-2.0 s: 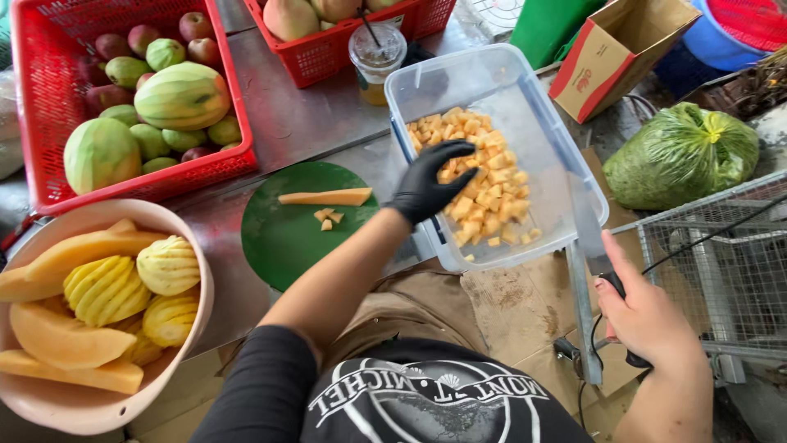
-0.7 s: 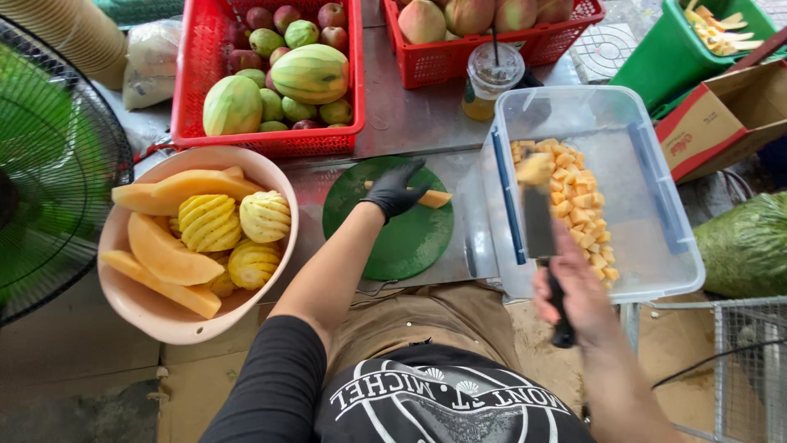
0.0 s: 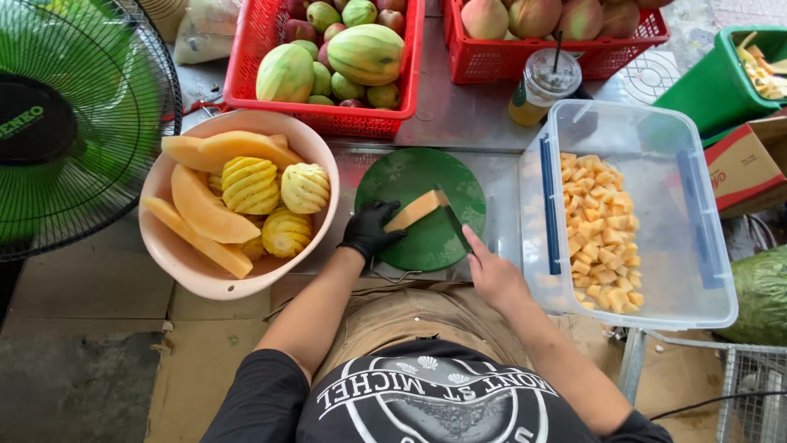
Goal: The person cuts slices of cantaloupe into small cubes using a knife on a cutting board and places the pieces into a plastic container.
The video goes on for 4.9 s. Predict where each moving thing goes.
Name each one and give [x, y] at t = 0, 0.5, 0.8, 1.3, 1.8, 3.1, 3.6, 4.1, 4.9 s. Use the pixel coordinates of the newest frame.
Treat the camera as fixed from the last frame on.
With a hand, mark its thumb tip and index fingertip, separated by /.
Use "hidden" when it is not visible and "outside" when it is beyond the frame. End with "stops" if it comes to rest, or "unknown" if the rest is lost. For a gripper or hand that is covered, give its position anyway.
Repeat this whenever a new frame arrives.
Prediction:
kitchen knife with black handle: [459, 230] [445, 214] [437, 209] [432, 223] [418, 225] [468, 234] [425, 241] [419, 225] [685, 242]
left hand: [403, 230]/[396, 202] [386, 237]/[386, 215] [385, 237]/[384, 219] [381, 245]/[379, 224] [383, 247]/[377, 230] [377, 224]/[374, 215] [429, 209]/[409, 177] [410, 195]/[408, 184] [470, 149]/[468, 137]
right hand: [472, 260]/[468, 228] [460, 242]/[451, 209] [458, 241]/[451, 208] [451, 252]/[439, 219] [443, 259]/[429, 224] [469, 253]/[475, 218] [426, 253]/[426, 222] [419, 244]/[423, 211] [672, 275]/[714, 239]

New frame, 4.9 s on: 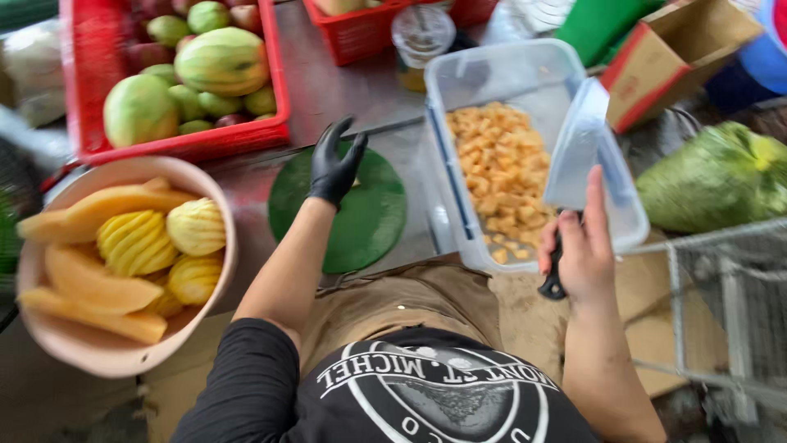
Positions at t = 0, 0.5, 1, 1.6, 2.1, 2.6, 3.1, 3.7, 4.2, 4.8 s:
kitchen knife with black handle: [572, 182] [393, 200] [360, 213] [626, 174] [492, 150] [377, 190] [389, 220] [395, 202] [386, 204] [351, 176]
thick peeled cantaloupe slice: [105, 209] [105, 209] [105, 209] [105, 209] [105, 209] [97, 202] [153, 177] [241, 157] [362, 196] [361, 197]
left hand: [362, 137]/[359, 124] [370, 196]/[333, 160] [348, 175]/[344, 165] [534, 157]/[541, 148] [170, 174]/[163, 154] [67, 242]/[20, 215] [121, 189]/[129, 173] [209, 209]/[223, 212] [349, 210]/[345, 234] [356, 200]/[360, 221]
right hand: [566, 218]/[597, 172] [393, 212]/[395, 184] [362, 226]/[362, 194] [617, 204]/[662, 158] [484, 189]/[522, 145] [382, 230]/[390, 166] [391, 254]/[404, 196] [397, 229]/[393, 198] [389, 219]/[390, 180] [365, 188]/[354, 159]

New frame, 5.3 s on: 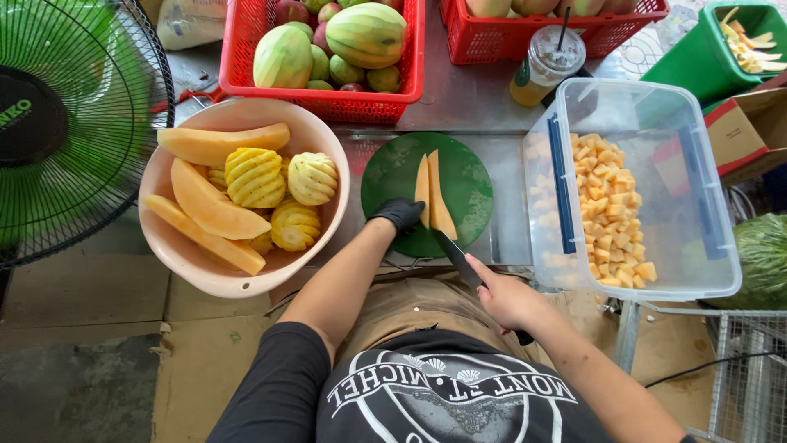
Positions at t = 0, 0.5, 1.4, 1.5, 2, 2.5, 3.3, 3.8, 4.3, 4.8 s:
kitchen knife with black handle: [462, 265] [471, 241] [434, 211] [432, 208] [426, 197] [420, 216] [400, 212] [400, 231] [482, 264] [423, 231]
thick peeled cantaloupe slice: [432, 194] [411, 194] [410, 209] [409, 211] [405, 211] [403, 212] [405, 212] [406, 210] [416, 204] [411, 198]
left hand: [424, 203]/[416, 223] [422, 196]/[403, 206] [394, 223]/[398, 204] [395, 223]/[396, 206] [392, 227]/[385, 203] [384, 224]/[381, 212] [380, 224]/[378, 220] [379, 226]/[378, 224] [434, 220]/[415, 181] [419, 202]/[413, 184]
right hand: [482, 289]/[471, 254] [484, 267]/[478, 230] [450, 245]/[441, 211] [449, 238]/[439, 203] [446, 236]/[438, 201] [438, 244]/[424, 210] [428, 249]/[414, 214] [425, 260]/[407, 226] [491, 280]/[486, 251] [424, 240]/[422, 211]

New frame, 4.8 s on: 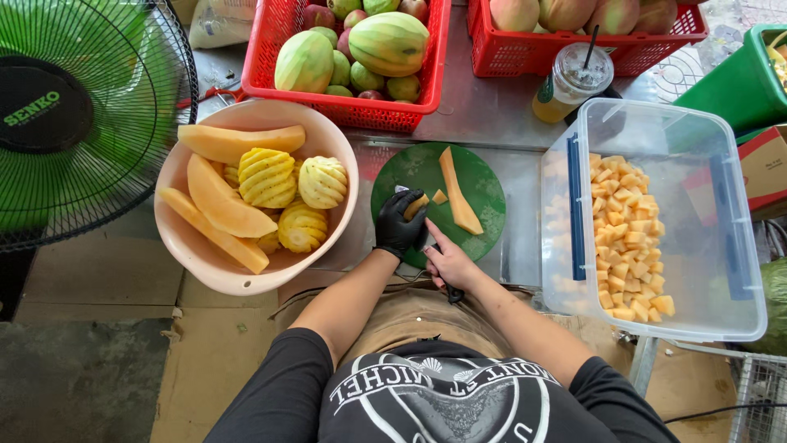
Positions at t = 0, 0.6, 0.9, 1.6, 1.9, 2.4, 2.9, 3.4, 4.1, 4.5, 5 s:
kitchen knife with black handle: [427, 240] [656, 219] [725, 270] [549, 282] [558, 284] [678, 287] [494, 241] [470, 214] [455, 214] [447, 219] [428, 229]
thick peeled cantaloupe slice: [416, 206] [630, 149] hidden hidden hidden hidden hidden hidden hidden hidden hidden
cantaloupe strip with a wide end: [457, 192] [457, 192] [457, 192] [457, 192] [457, 192] [457, 192] [448, 210] [437, 206] [430, 208] stops
left hand: [424, 210]/[418, 192] [646, 153]/[654, 130] [528, 139]/[530, 131] [432, 221]/[440, 214] [435, 218]/[435, 211] [514, 177]/[536, 167] [431, 222]/[439, 204] [409, 222]/[411, 206] [384, 226]/[395, 207] [396, 239]/[396, 217] [392, 234]/[389, 219]
right hand: [427, 249]/[427, 219] [646, 237]/[689, 206] [720, 298]/[767, 267] [551, 300]/[567, 258] [554, 305]/[573, 263] [656, 315]/[708, 280] [498, 271]/[500, 234] [485, 246]/[480, 210] [474, 253]/[465, 216] [464, 257]/[453, 220] [455, 268]/[440, 231]

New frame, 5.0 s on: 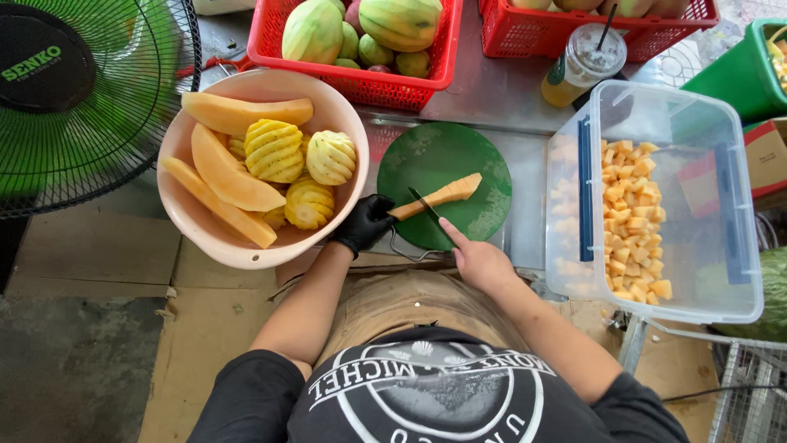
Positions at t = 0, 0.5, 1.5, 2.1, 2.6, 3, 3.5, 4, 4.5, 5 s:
kitchen knife with black handle: [433, 215] [424, 228] [453, 232] [477, 213] [749, 271] [506, 243] [469, 236] [674, 198] [755, 270] [670, 323]
cantaloupe strip with a wide end: [437, 198] [440, 202] [446, 186] [487, 169] hidden hidden hidden hidden hidden hidden
left hand: [396, 220]/[393, 205] [396, 224]/[386, 217] [450, 203]/[431, 167] [492, 174]/[491, 158] [588, 131]/[586, 115] [483, 198]/[483, 185] [471, 197]/[469, 186] [691, 129]/[693, 92] [483, 196]/[494, 191] [533, 128]/[551, 100]
right hand: [457, 256]/[445, 218] [450, 260]/[437, 223] [453, 245]/[456, 215] [473, 227]/[483, 192] [731, 290]/[782, 267] [511, 255]/[517, 229] [472, 246]/[475, 216] [662, 222]/[707, 193] [735, 295]/outside [710, 301]/[676, 316]

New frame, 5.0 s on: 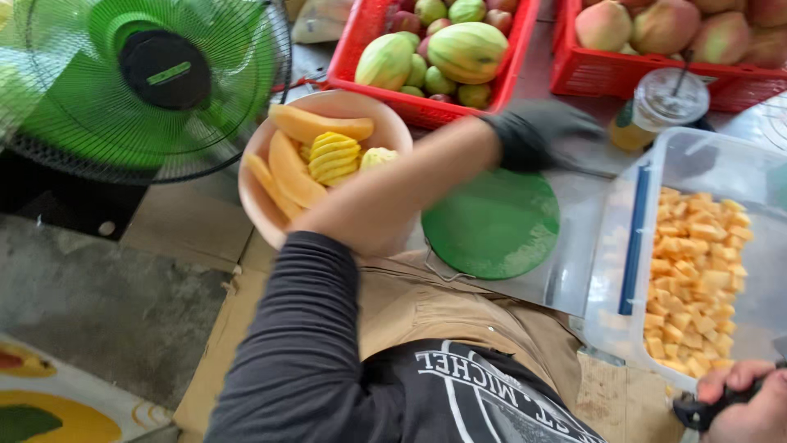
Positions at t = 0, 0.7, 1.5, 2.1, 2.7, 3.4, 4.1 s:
kitchen knife with black handle: [726, 399] [632, 290] [613, 288] [553, 264] [516, 183] [502, 269] [473, 183]
long peeled cantaloupe slice: [320, 126] [331, 123] [437, 139] [501, 203] [495, 200] [486, 187] [464, 190]
left hand: [580, 160]/[604, 134] [306, 127]/[309, 118] [412, 123]/[402, 121] [493, 209]/[472, 200] [495, 206]/[483, 214] [480, 199]/[473, 207] [467, 197]/[461, 198]
right hand: [782, 383]/[735, 393] [609, 323]/[661, 286] [592, 318]/[646, 281] [549, 285]/[568, 250] [520, 193]/[522, 164] [512, 295]/[513, 257] [481, 193]/[478, 162]

